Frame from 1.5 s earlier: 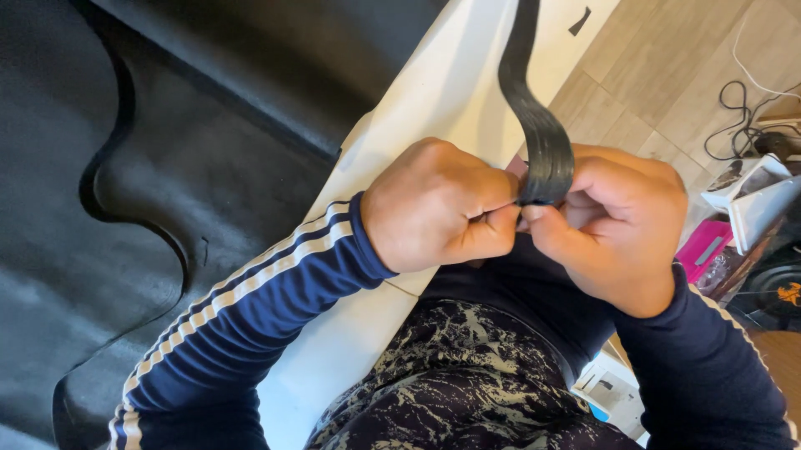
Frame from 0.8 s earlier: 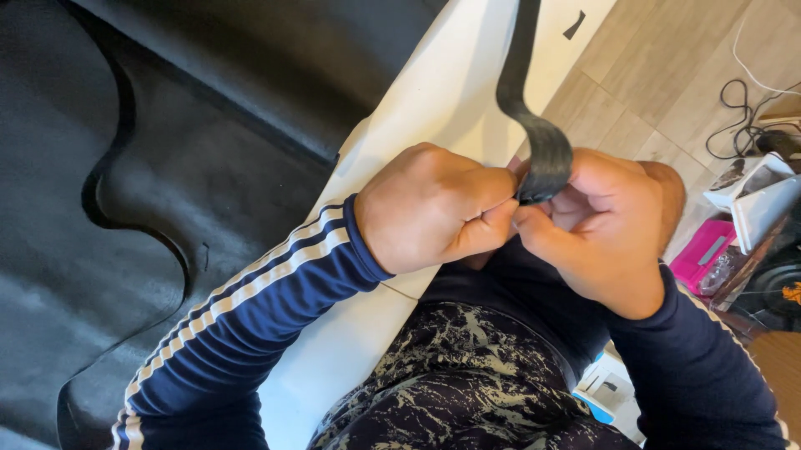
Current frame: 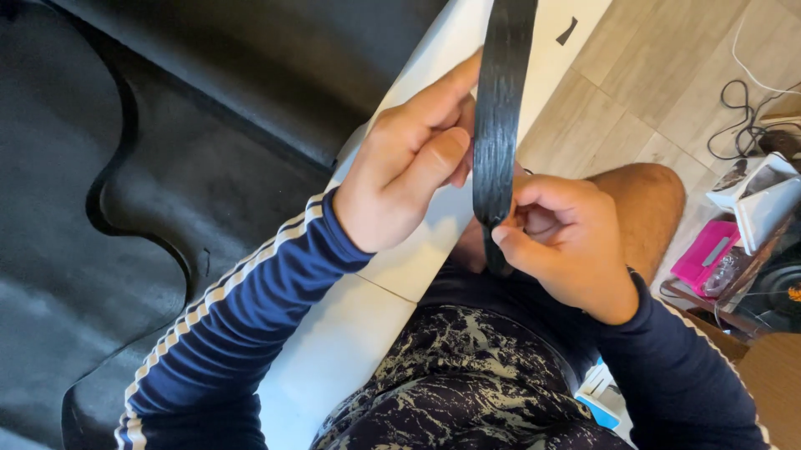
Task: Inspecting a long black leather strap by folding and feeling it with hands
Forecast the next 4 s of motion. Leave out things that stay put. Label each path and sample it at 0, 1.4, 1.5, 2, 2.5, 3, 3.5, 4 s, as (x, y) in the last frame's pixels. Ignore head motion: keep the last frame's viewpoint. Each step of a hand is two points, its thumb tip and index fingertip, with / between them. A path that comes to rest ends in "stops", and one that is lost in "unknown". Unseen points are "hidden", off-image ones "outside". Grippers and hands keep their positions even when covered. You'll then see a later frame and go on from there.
long black leather strap: (498, 131) (495, 160) (493, 155) (494, 154) (503, 152) (507, 152) (494, 155) (498, 153)
left hand: (467, 133)/(498, 48) (480, 210)/(488, 205) (481, 208)/(487, 204) (483, 213)/(478, 211) (474, 207)/(467, 195) (479, 209)/(465, 195) (470, 214)/(456, 192) (476, 205)/(464, 189)
right hand: (494, 225)/(500, 220) (489, 224)/(480, 224) (483, 218)/(478, 220) (485, 218)/(480, 207) (491, 217)/(495, 210) (493, 217)/(494, 213) (494, 217)/(482, 210) (492, 212)/(498, 200)

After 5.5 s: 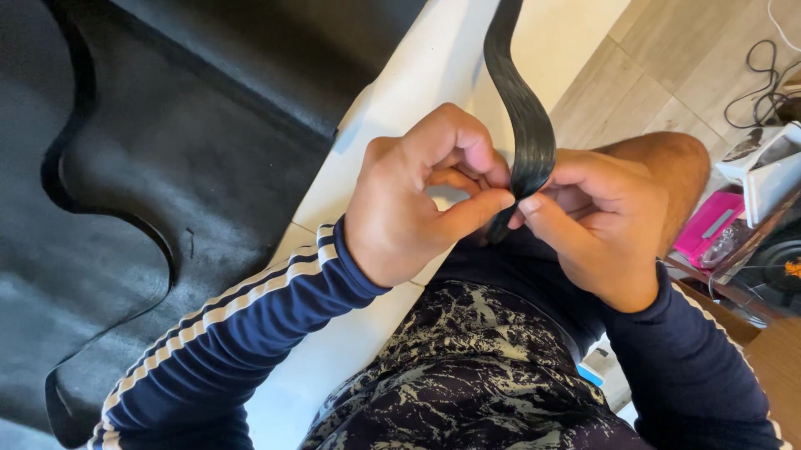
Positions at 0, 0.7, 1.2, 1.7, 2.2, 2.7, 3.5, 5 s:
long black leather strap: (531, 125) (517, 122) (513, 125) (514, 125) (518, 122) (524, 124) (527, 125) (532, 118)
left hand: (509, 194)/(483, 171) (503, 187)/(469, 165) (502, 191)/(463, 169) (499, 192)/(461, 173) (493, 185)/(459, 170) (494, 182)/(463, 165) (491, 197)/(467, 184) (499, 193)/(473, 182)
right hand: (520, 195)/(522, 182) (512, 189)/(517, 192) (514, 189)/(523, 196) (510, 185)/(520, 182) (508, 182)/(517, 183) (516, 192)/(519, 181) (504, 197)/(507, 186) (509, 203)/(513, 183)

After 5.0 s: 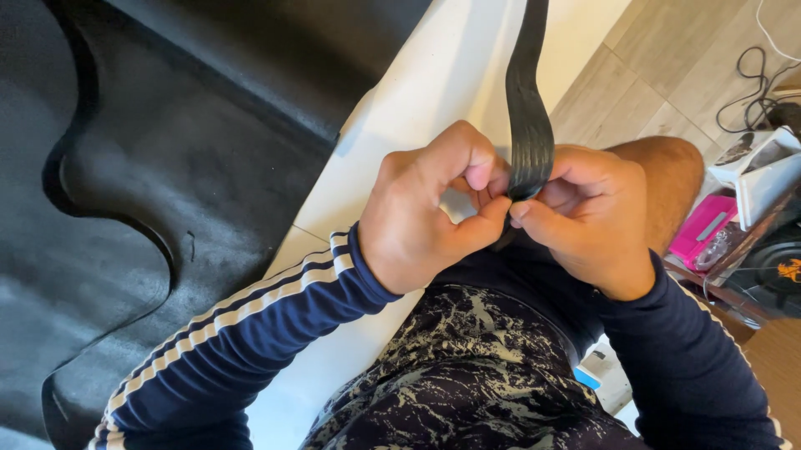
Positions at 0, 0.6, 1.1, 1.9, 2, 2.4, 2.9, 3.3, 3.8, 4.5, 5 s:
long black leather strap: (529, 125) (536, 120) (520, 129) (513, 132) (522, 128) (513, 126) (536, 121) (551, 120) (540, 114) outside outside
left hand: (498, 198)/(472, 188) (505, 196)/(476, 181) (506, 204)/(475, 177) (498, 203)/(469, 182) (499, 202)/(473, 179) (498, 195)/(479, 182) (506, 205)/(486, 188) (506, 208)/(487, 194) (506, 210)/(489, 201) (457, 168)/(466, 159) (498, 171)/(510, 156)
right hand: (507, 208)/(512, 187) (515, 206)/(519, 194) (532, 210)/(526, 191) (506, 202)/(516, 202) (507, 204)/(518, 200) (523, 204)/(523, 192) (520, 217)/(522, 203) (517, 217)/(520, 205) (510, 209)/(516, 212) (610, 222)/(583, 216) (640, 217)/(624, 215)

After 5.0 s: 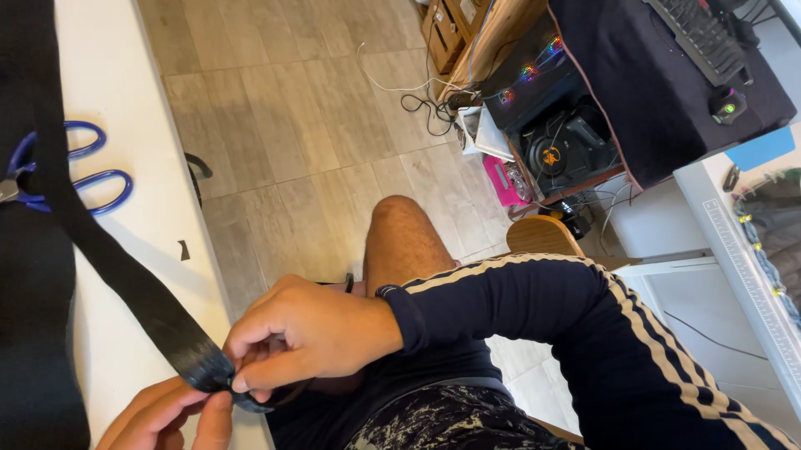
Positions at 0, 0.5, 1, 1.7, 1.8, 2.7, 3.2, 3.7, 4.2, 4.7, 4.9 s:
long black leather strap: (131, 285) (135, 296) (129, 301) (151, 301) (145, 303) (152, 308) (154, 302) (149, 307) (144, 308) (159, 307) (162, 303)
left hand: (223, 396)/(221, 380) (231, 394)/(229, 378) (210, 390)/(219, 381) (215, 382)/(218, 389) (212, 385)/(214, 393) (224, 385)/(174, 400) (221, 373)/(175, 396) (212, 377)/(162, 393) (202, 379)/(163, 402) (213, 378)/(172, 401) (220, 376)/(178, 396)
right hand: (234, 391)/(249, 383) (249, 384)/(260, 373) (236, 372)/(236, 371) (250, 370)/(250, 366) (246, 373)/(247, 370) (240, 378)/(233, 370) (235, 366)/(238, 366) (236, 362)/(242, 365) (232, 358)/(224, 359) (244, 363)/(245, 361) (244, 362)/(252, 363)

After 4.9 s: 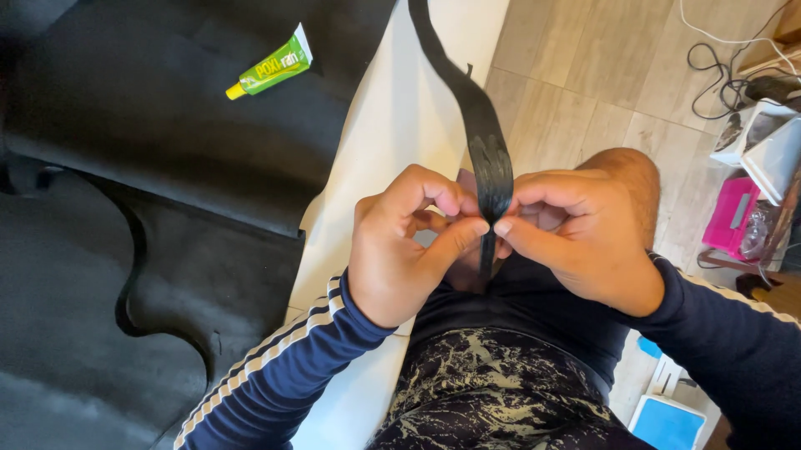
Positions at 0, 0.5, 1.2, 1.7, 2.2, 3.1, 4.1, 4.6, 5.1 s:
long black leather strap: (479, 122) (479, 129) (486, 127) (493, 130) (484, 135) (493, 135) (503, 130) (503, 133) (512, 137)
left hand: (481, 222)/(452, 214) (486, 230)/(445, 215) (482, 219)/(450, 203) (479, 221)/(451, 204) (481, 229)/(455, 211) (479, 219)/(450, 202) (482, 217)/(456, 198) (479, 223)/(454, 208) (487, 221)/(464, 206)
right hand: (497, 223)/(499, 228) (494, 228)/(498, 226) (502, 223)/(498, 212) (500, 225)/(492, 216) (492, 234)/(488, 220) (502, 224)/(494, 212) (498, 224)/(502, 214) (496, 227)/(498, 227) (498, 223)/(500, 219)

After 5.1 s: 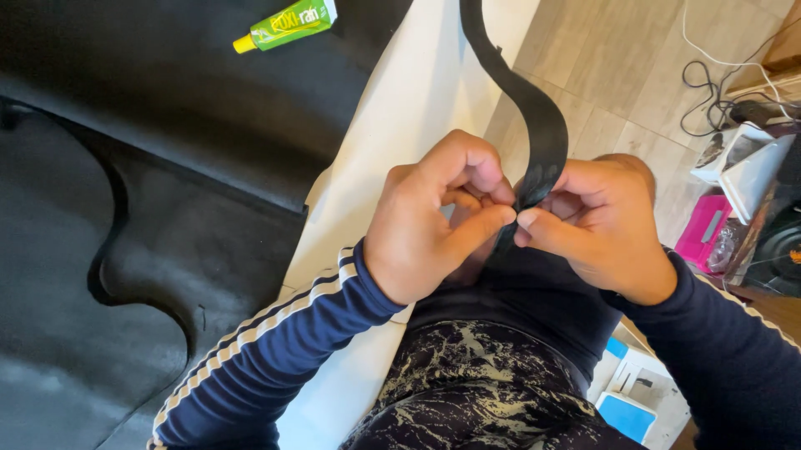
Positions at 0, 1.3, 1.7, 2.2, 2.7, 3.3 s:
long black leather strap: (546, 125) (533, 128) (533, 127) (528, 124) (511, 129) (517, 130)
left hand: (511, 211)/(493, 192) (503, 216)/(496, 184) (501, 213)/(485, 189) (498, 201)/(485, 170) (497, 214)/(475, 184) (495, 202)/(475, 169)
right hand: (516, 214)/(517, 211) (510, 221)/(507, 223) (510, 214)/(524, 225) (520, 202)/(518, 196) (504, 212)/(503, 207) (512, 211)/(513, 208)

